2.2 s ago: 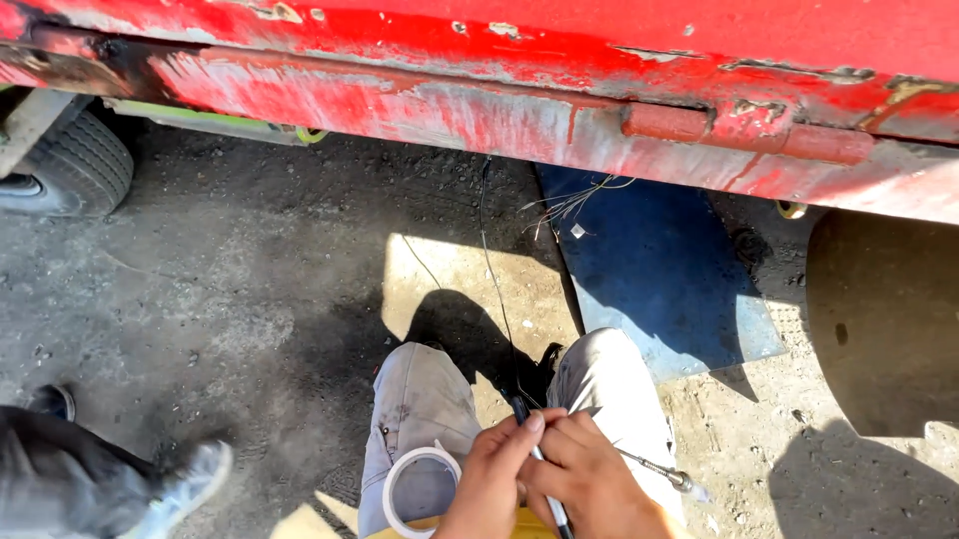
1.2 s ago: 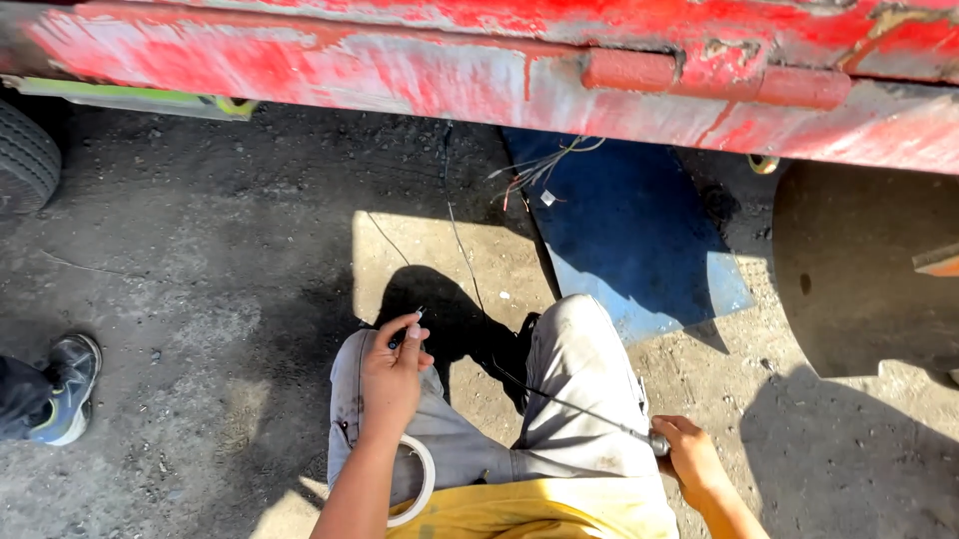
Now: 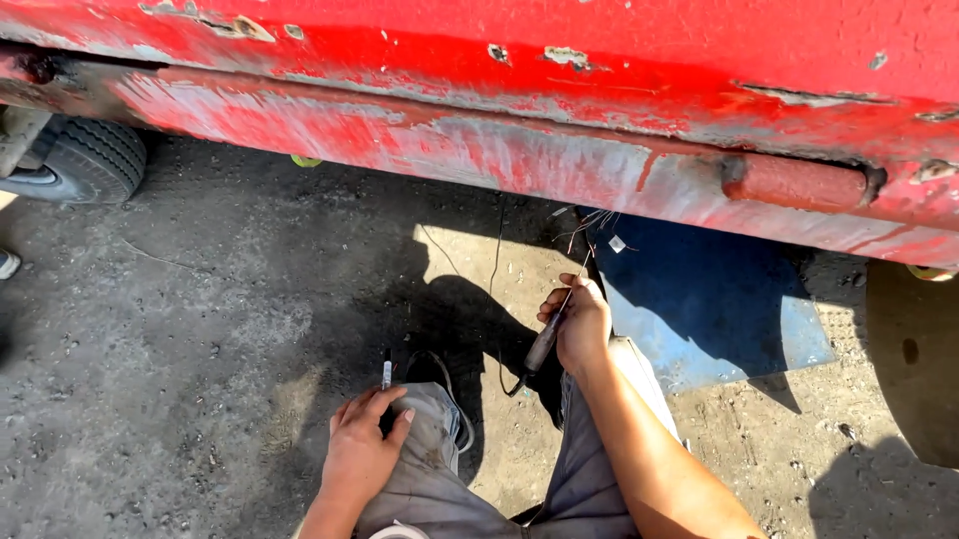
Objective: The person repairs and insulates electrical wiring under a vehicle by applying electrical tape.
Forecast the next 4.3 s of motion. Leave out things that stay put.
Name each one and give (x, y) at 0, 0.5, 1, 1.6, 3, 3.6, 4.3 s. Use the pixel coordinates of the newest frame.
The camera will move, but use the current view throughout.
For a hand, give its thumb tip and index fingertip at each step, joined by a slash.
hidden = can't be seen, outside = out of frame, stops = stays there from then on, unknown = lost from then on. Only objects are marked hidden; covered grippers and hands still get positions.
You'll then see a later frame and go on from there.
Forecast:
right hand: (580, 279)/(562, 279) (580, 282)/(583, 259) (583, 277)/(593, 248) (590, 271)/(591, 252) (593, 270)/(592, 251) (592, 261)/(594, 246) (553, 261)/(564, 245)

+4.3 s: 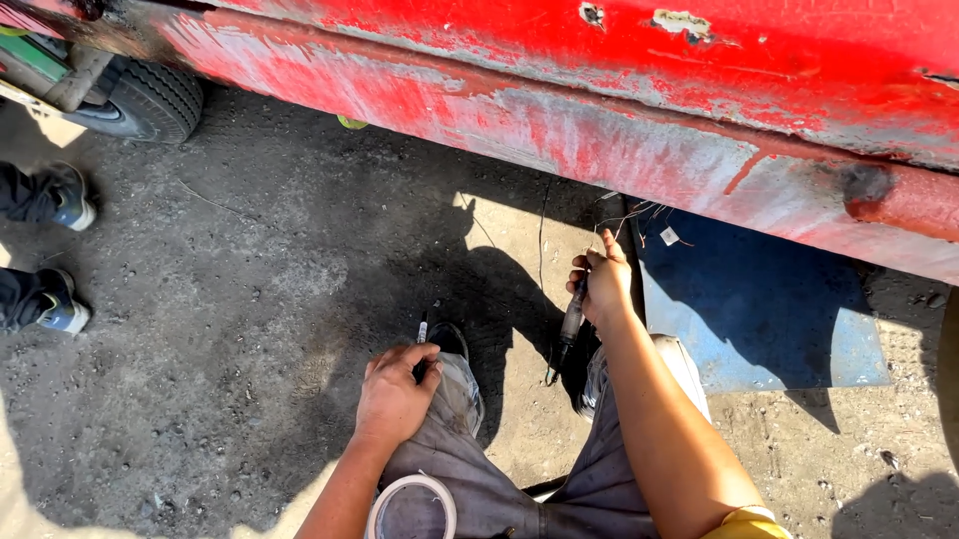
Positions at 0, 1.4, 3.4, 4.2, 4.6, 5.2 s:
black and white marker pen: (421, 340) (419, 343) (365, 480) outside outside outside
circuit test probe with black lead: (572, 319) (575, 306) outside stops
roll of white tape: (412, 515) (412, 515) (412, 515) outside (481, 519) outside
bundle of thin colored wires: (632, 217) (642, 214) (675, 220) stops
left hand: (435, 370)/(434, 353) (433, 372)/(431, 354) (372, 470)/(372, 454) outside outside outside
right hand: (595, 248)/(607, 234) (600, 251)/(607, 228) outside/(839, 535) outside outside outside/(540, 458)

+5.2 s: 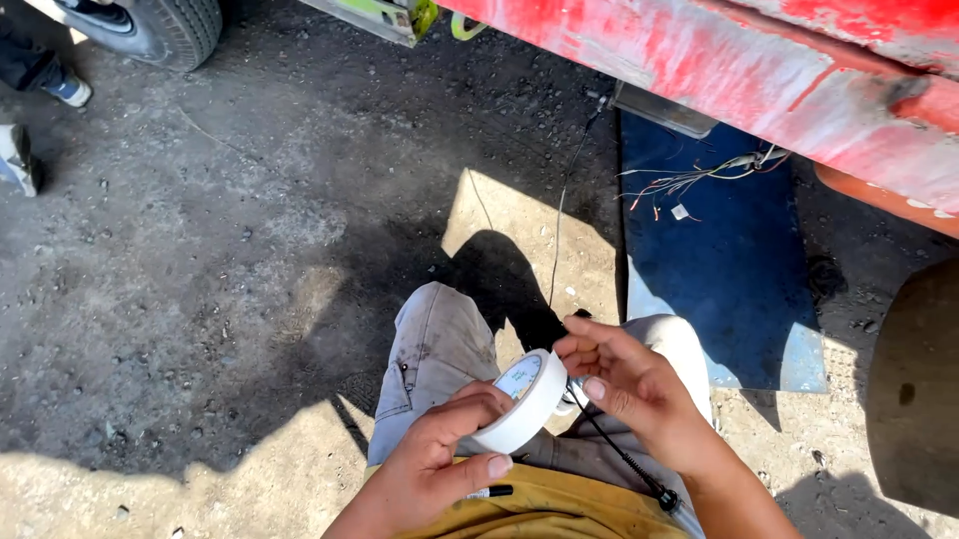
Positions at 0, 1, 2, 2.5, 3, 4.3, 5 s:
roll of white tape: (520, 401) (476, 364) (497, 389) (492, 386) (487, 384) (430, 405) (424, 376)
small strip of white tape: hidden (540, 387) (545, 391) (545, 383) (528, 389) (631, 355) (633, 364)
left hand: (507, 464)/(511, 446) (502, 407)/(516, 393) (513, 395)/(513, 400) (516, 391)/(510, 393) (514, 390)/(525, 388) (482, 433)/(459, 423) (625, 356)/(635, 351)
right hand: (585, 390)/(566, 327) (583, 384)/(581, 381) (541, 408)/(530, 370) (540, 393)/(532, 364) (538, 388)/(538, 386) (655, 350)/(649, 300) (648, 355)/(631, 362)

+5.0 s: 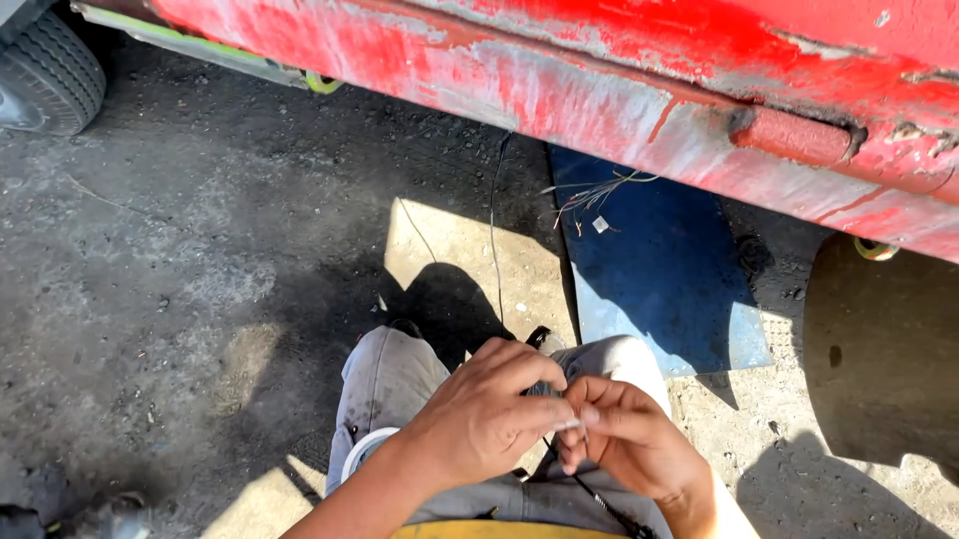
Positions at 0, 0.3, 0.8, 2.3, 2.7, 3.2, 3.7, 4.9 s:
small strip of white tape: (571, 424) (581, 379) (609, 337) (583, 261) (578, 258) stops
bundle of thin colored wires: (598, 193) (598, 193) (552, 225) (581, 248) stops
left hand: (558, 424)/(567, 420) (569, 370)/(572, 324) (529, 241)/(534, 222) (584, 253)/(585, 262) (577, 266)/(577, 264) (571, 266)/(571, 260) stops
right hand: (588, 406)/(573, 413) (593, 374)/(588, 375) (618, 341)/(617, 338) (587, 272)/(591, 269) (582, 262)/(587, 262) (582, 261)/(584, 261) stops

